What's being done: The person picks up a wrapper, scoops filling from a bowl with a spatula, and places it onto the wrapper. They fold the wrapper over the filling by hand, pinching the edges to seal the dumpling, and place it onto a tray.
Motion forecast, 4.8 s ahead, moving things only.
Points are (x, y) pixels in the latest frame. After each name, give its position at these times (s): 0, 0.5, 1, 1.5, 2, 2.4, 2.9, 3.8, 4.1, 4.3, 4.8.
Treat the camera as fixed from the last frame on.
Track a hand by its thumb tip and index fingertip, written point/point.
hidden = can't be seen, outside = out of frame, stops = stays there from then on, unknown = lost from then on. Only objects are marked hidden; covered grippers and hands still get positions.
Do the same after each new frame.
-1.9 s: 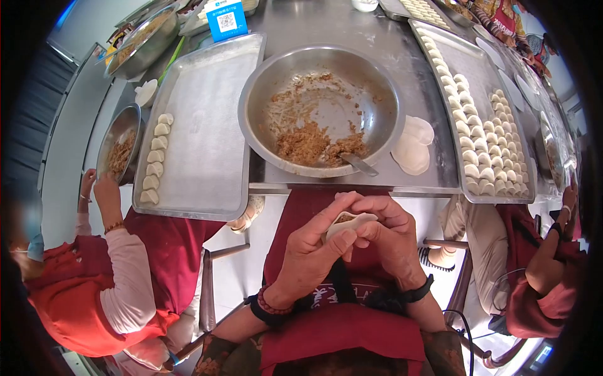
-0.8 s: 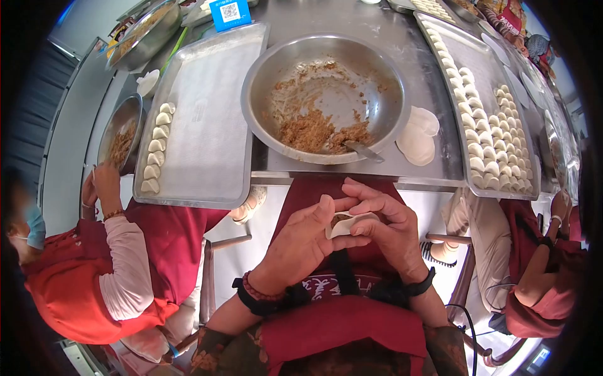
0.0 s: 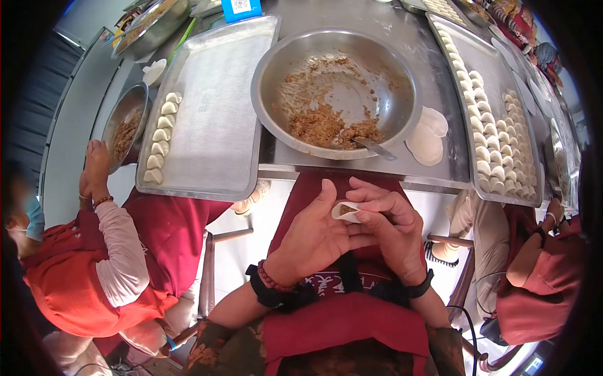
left hand: (325, 181)/(372, 195) (322, 184)/(369, 196) (337, 193)/(373, 204) (327, 185)/(371, 198) (335, 191)/(369, 198) (345, 203)/(367, 211) (329, 185)/(365, 197) (339, 194)/(368, 197) (345, 199)/(367, 208) (346, 202)/(365, 208) (324, 181)/(366, 195)
right hand: (359, 220)/(361, 205) (356, 221)/(356, 213) (350, 230)/(346, 210) (359, 218)/(360, 204) (355, 221)/(357, 213) (351, 226)/(360, 204) (351, 222)/(347, 213) (359, 217)/(356, 214) (354, 219)/(359, 200) (354, 218)/(357, 197) (355, 221)/(352, 208)

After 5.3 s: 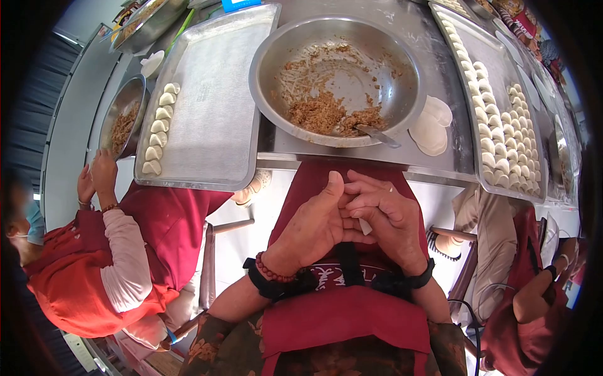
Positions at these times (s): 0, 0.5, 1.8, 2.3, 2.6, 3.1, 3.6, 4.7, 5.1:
white folded dumpling: (363, 220) (363, 223) (357, 202) (359, 203) (359, 204) (359, 208) (357, 209) (355, 203) (354, 210)
left hand: (328, 172)/(371, 191) (330, 172)/(374, 190) (317, 169)/(368, 180) (323, 174)/(368, 189) (318, 175)/(364, 186) (321, 175)/(368, 185) (323, 175)/(369, 185) (319, 172)/(365, 179) (325, 172)/(370, 186)
right hand: (355, 212)/(350, 202) (352, 217)/(349, 206) (354, 215)/(355, 189) (362, 208)/(359, 197) (359, 213)/(360, 189) (360, 213)/(358, 197) (359, 216)/(359, 197) (361, 215)/(367, 188) (355, 220)/(351, 211)

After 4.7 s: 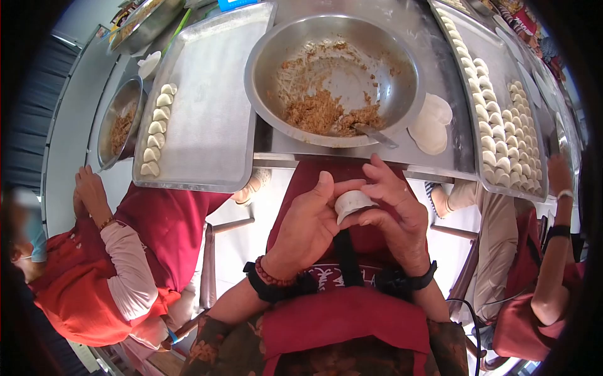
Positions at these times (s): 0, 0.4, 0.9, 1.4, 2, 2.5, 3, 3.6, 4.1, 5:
white folded dumpling: (352, 204) (351, 211) (351, 216) (350, 221) (357, 213) (364, 204) (369, 197) (357, 190) (363, 194) (374, 203)
left hand: (316, 173)/(363, 180) (322, 173)/(368, 187) (331, 178)/(368, 196) (322, 173)/(365, 191) (319, 167)/(368, 184) (320, 166)/(374, 179) (325, 163)/(379, 173) (313, 160)/(361, 170) (333, 173)/(372, 191) (333, 160)/(369, 180)
right hand: (359, 216)/(365, 189) (353, 221)/(349, 212) (343, 238)/(344, 229) (352, 236)/(348, 214) (358, 233)/(358, 204) (367, 217)/(368, 203) (372, 209)/(376, 189) (369, 205)/(380, 181) (350, 230)/(347, 223) (372, 215)/(370, 205)

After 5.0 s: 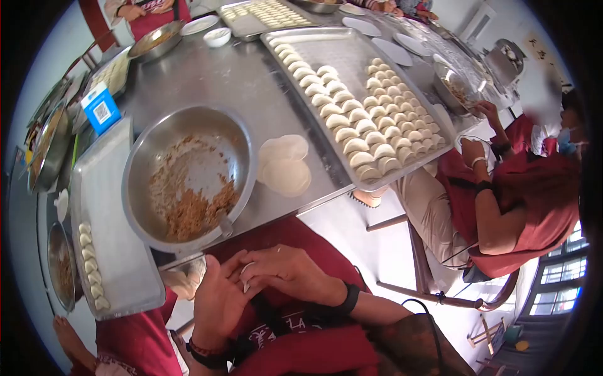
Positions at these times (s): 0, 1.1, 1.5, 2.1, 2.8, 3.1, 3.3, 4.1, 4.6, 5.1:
white folded dumpling: (248, 275) (370, 83) (363, 87) (362, 95) stops
round dumpling wrapper: (287, 177) (287, 177) (287, 177) (287, 177) (287, 177) (287, 177) (279, 181) (285, 190) (269, 272) (230, 289)
left hand: (205, 255)/(245, 253) (236, 232)/(263, 236) (234, 235)/(260, 241) (237, 232)/(263, 239) (246, 236)/(268, 238) (247, 245)/(268, 245) (244, 249)/(266, 249) (238, 248)/(260, 246) (252, 267)/(263, 252) (211, 280)/(224, 261)
right hand: (254, 283)/(246, 278) (370, 74)/(365, 73) (358, 81)/(356, 82) (361, 91)/(356, 90) (293, 164)/(289, 149) (273, 174)/(274, 158) (270, 168)/(273, 160) (288, 190)/(292, 184) (266, 259)/(264, 251) (246, 231)/(247, 195)

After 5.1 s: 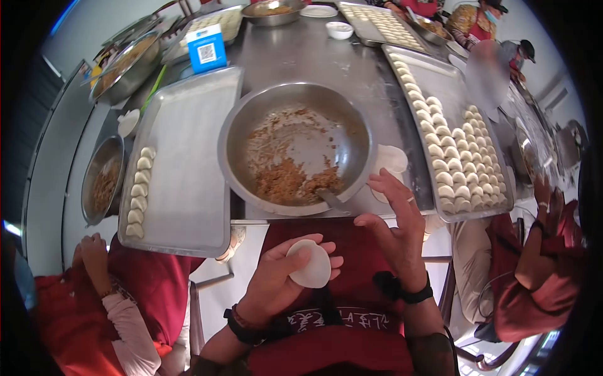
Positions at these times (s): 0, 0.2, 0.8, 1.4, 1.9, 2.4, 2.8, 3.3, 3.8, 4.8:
round dumpling wrapper: (309, 264) (297, 253) (283, 242) (280, 231) (279, 229) (274, 229) (275, 234) (273, 235) (293, 235) (295, 233)
flat metal spatula: (333, 201) (333, 201) (308, 153) (315, 179) (318, 185) (314, 200) (298, 240) (309, 257) (331, 187) (326, 216)
left hand: (304, 250)/(316, 236) (284, 240)/(299, 231) (261, 228)/(283, 223) (251, 215)/(276, 205) (248, 213)/(275, 202) (239, 214)/(273, 204) (239, 221)/(275, 214) (237, 223)/(271, 215) (261, 215)/(293, 208) (255, 215)/(292, 203)
right hand: (356, 216)/(373, 184) (327, 218)/(336, 195) (318, 154)/(315, 151) (323, 177)/(317, 175) (329, 178)/(321, 180) (358, 185)/(339, 185) (321, 280)/(317, 262) (339, 293)/(338, 275) (347, 188)/(344, 181) (368, 223)/(360, 217)

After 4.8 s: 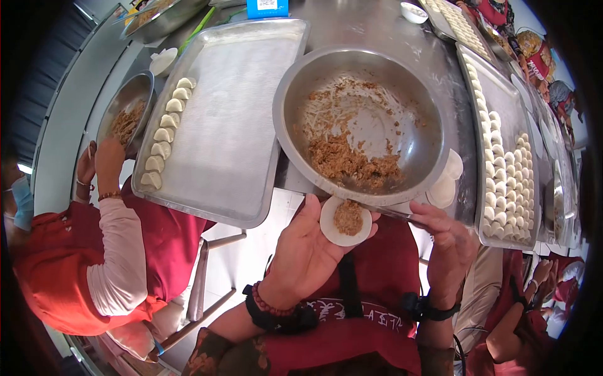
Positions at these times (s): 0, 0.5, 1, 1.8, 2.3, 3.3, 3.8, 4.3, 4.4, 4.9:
round dumpling wrapper: (346, 220) (338, 224) (345, 229) (365, 250) (371, 254) hidden hidden hidden (428, 243) (424, 238)
flat metal spatula: (391, 213) (380, 257) (401, 190) (404, 199) (404, 199) (404, 199) hidden hidden hidden hidden
left hand: (310, 193)/(353, 187) (298, 200)/(347, 200) (310, 203)/(351, 203) (332, 218)/(376, 224) (352, 231)/(385, 231) (391, 249)/(397, 243) (387, 240)/(390, 240) (422, 242)/(420, 243) (426, 241)/(424, 240) (421, 234)/(415, 229)
right hand: (436, 235)/(426, 224) (415, 289)/(414, 282) (413, 199)/(412, 191) (382, 265)/(388, 255) (384, 265)/(387, 260) (402, 243)/(401, 224) (419, 235)/(417, 217) (434, 236)/(430, 219) (436, 236)/(432, 219) (439, 235)/(433, 219)

